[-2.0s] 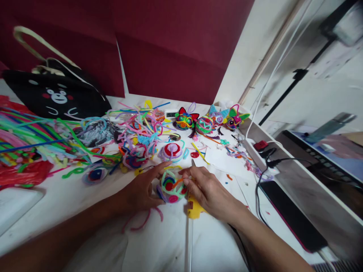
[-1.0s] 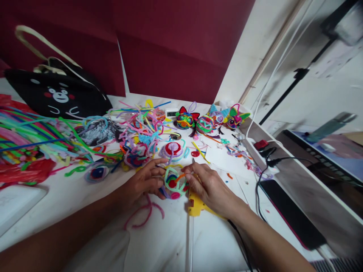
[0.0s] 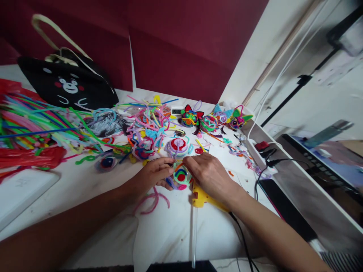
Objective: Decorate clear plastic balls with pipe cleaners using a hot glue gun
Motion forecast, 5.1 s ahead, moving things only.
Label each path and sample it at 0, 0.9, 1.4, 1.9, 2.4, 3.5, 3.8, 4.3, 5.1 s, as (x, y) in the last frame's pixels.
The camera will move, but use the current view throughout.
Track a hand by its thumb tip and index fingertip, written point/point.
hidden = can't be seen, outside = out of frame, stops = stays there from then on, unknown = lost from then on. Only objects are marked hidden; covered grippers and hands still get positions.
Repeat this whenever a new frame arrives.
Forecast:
clear plastic ball with green pipe cleaner face: (180, 176) (178, 175) (177, 176) (177, 175) (176, 174) (176, 173) (177, 173) (169, 172) (183, 192)
short orange pipe cleaner: (181, 165) (178, 168) (179, 167) (178, 168) (178, 168) (177, 168) (178, 165) (188, 163) (200, 164)
left hand: (177, 170)/(177, 162) (177, 171)/(176, 161) (175, 170)/(173, 160) (174, 170)/(173, 160) (174, 170)/(172, 159) (174, 170)/(172, 159) (170, 165)/(171, 160) (166, 159)/(165, 155) (199, 168)/(190, 180)
right hand: (189, 168)/(187, 169) (182, 171)/(182, 170) (186, 168)/(182, 169) (185, 170)/(184, 174) (185, 171)/(183, 174) (185, 171)/(183, 172) (187, 168)/(186, 170) (199, 168)/(199, 170) (207, 167)/(205, 171)

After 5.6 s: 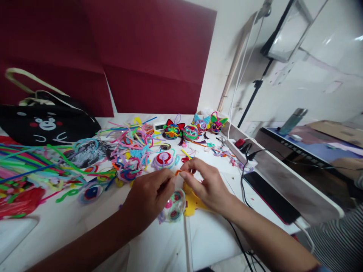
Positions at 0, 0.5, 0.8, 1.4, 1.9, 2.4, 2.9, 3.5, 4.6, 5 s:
short orange pipe cleaner: (179, 172) (172, 171) (173, 171) (172, 172) (171, 171) (173, 173) (175, 182) (174, 181) (171, 170) (171, 174)
orange-handled scissors: hidden (192, 181) (192, 180) (194, 176) (209, 145) (210, 150) (191, 172) (191, 178) (195, 191) (191, 190)
left hand: (174, 180)/(171, 190) (166, 173)/(165, 179) (167, 173)/(165, 180) (167, 176)/(164, 182) (166, 173)/(163, 181) (169, 173)/(167, 182) (174, 180)/(178, 188) (174, 181)/(175, 190) (165, 175)/(166, 187) (169, 181)/(168, 191)
right hand: (184, 173)/(183, 175) (208, 192)/(205, 194) (207, 187)/(204, 186) (204, 176)/(203, 175) (227, 144)/(225, 150) (239, 151)/(230, 167) (219, 165)/(210, 182) (195, 203)/(197, 182) (192, 199)/(193, 185) (189, 197)/(190, 183)

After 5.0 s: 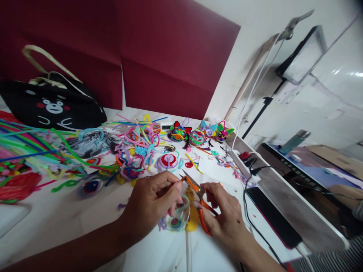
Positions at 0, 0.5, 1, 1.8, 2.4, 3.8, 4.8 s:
orange-handled scissors: (201, 199) (200, 199) (202, 199) (208, 184) (204, 181) (204, 185) (204, 185)
curled orange pipe cleaner offcut: hidden hidden hidden (190, 165) (183, 178) stops
left hand: (182, 186)/(180, 197) (182, 186)/(180, 199) (181, 185)/(180, 199) (179, 178)/(178, 187) (178, 179)/(177, 185) (177, 156)/(179, 157) (181, 159)/(176, 166)
right hand: (198, 206)/(200, 190) (195, 203)/(197, 187) (195, 201)/(199, 191) (203, 187)/(207, 183) (203, 179)/(201, 174) (188, 158)/(185, 161) (191, 156)/(191, 160)

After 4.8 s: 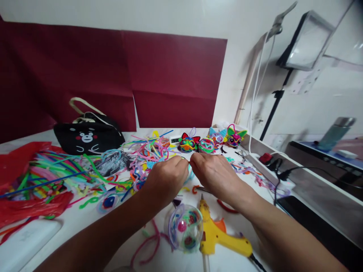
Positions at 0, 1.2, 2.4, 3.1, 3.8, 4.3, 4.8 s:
short orange pipe cleaner: hidden (193, 157) (199, 162) (197, 179) (198, 175) (189, 178) (187, 179)
left hand: (185, 166)/(182, 175) (192, 158)/(188, 173) (195, 166)/(195, 169) (195, 178)/(194, 179) (178, 178)/(185, 175) (183, 263)/(186, 200) (186, 253)/(190, 205)
right hand: (196, 163)/(196, 167) (197, 156)/(199, 163) (208, 172)/(206, 170) (202, 190)/(205, 185) (203, 180)/(206, 181) (193, 184)/(197, 182) (190, 185)/(196, 182)

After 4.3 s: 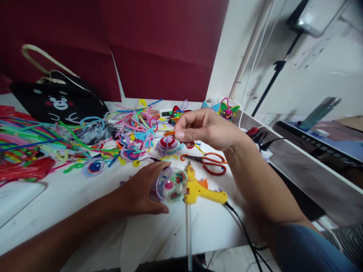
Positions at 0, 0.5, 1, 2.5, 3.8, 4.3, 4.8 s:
clear plastic ball with green pipe cleaner face: (171, 186) (171, 186) (154, 167) (155, 156) (157, 165) (156, 165) (155, 167)
short orange pipe cleaner: (170, 134) (168, 135) (162, 144) (164, 136) (154, 159) (154, 160) (153, 161)
left hand: (166, 210)/(172, 165) (169, 204)/(175, 169) (137, 173)/(162, 163) (144, 154)/(144, 150) (151, 161)/(153, 162) (152, 161)/(151, 162) (151, 162)/(150, 164)
right hand: (173, 138)/(179, 138) (171, 140)/(177, 139) (167, 145)/(171, 147) (164, 135)/(170, 137) (157, 158)/(160, 161) (162, 154)/(163, 157) (160, 159)/(156, 160)

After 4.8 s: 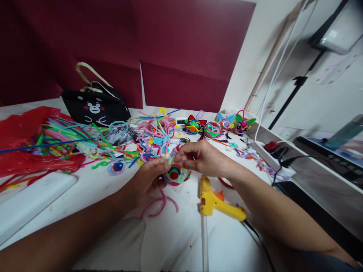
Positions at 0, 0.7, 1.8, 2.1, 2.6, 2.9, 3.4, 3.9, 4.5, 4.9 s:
clear plastic ball with green pipe cleaner face: (176, 172) (175, 173) (168, 159) (167, 156) (157, 150) (159, 152) (161, 156) (161, 157) stops
orange-handled scissors: (224, 181) hidden (223, 173) (220, 171) stops
yellow hot glue gun: (213, 202) (213, 202) (213, 202) (213, 202) (213, 202) (213, 202) (212, 198) (211, 198) (210, 197) (220, 190)
left hand: (173, 166)/(171, 168) (171, 166)/(169, 169) (161, 155)/(157, 154) (155, 149)/(154, 148) (148, 144)/(148, 143) (149, 145)/(154, 144) (153, 150)/(156, 150) (153, 152)/(154, 151) (155, 151)/(157, 151) (156, 149)/(158, 150)
right hand: (182, 164)/(177, 165) (181, 167)/(173, 169) (235, 173)/(229, 175) (236, 179)/(228, 176) (230, 178)/(226, 179) (236, 179)/(228, 177) (230, 204)/(220, 202) (227, 212)/(217, 194) (222, 210)/(213, 195) (230, 205)/(220, 183)

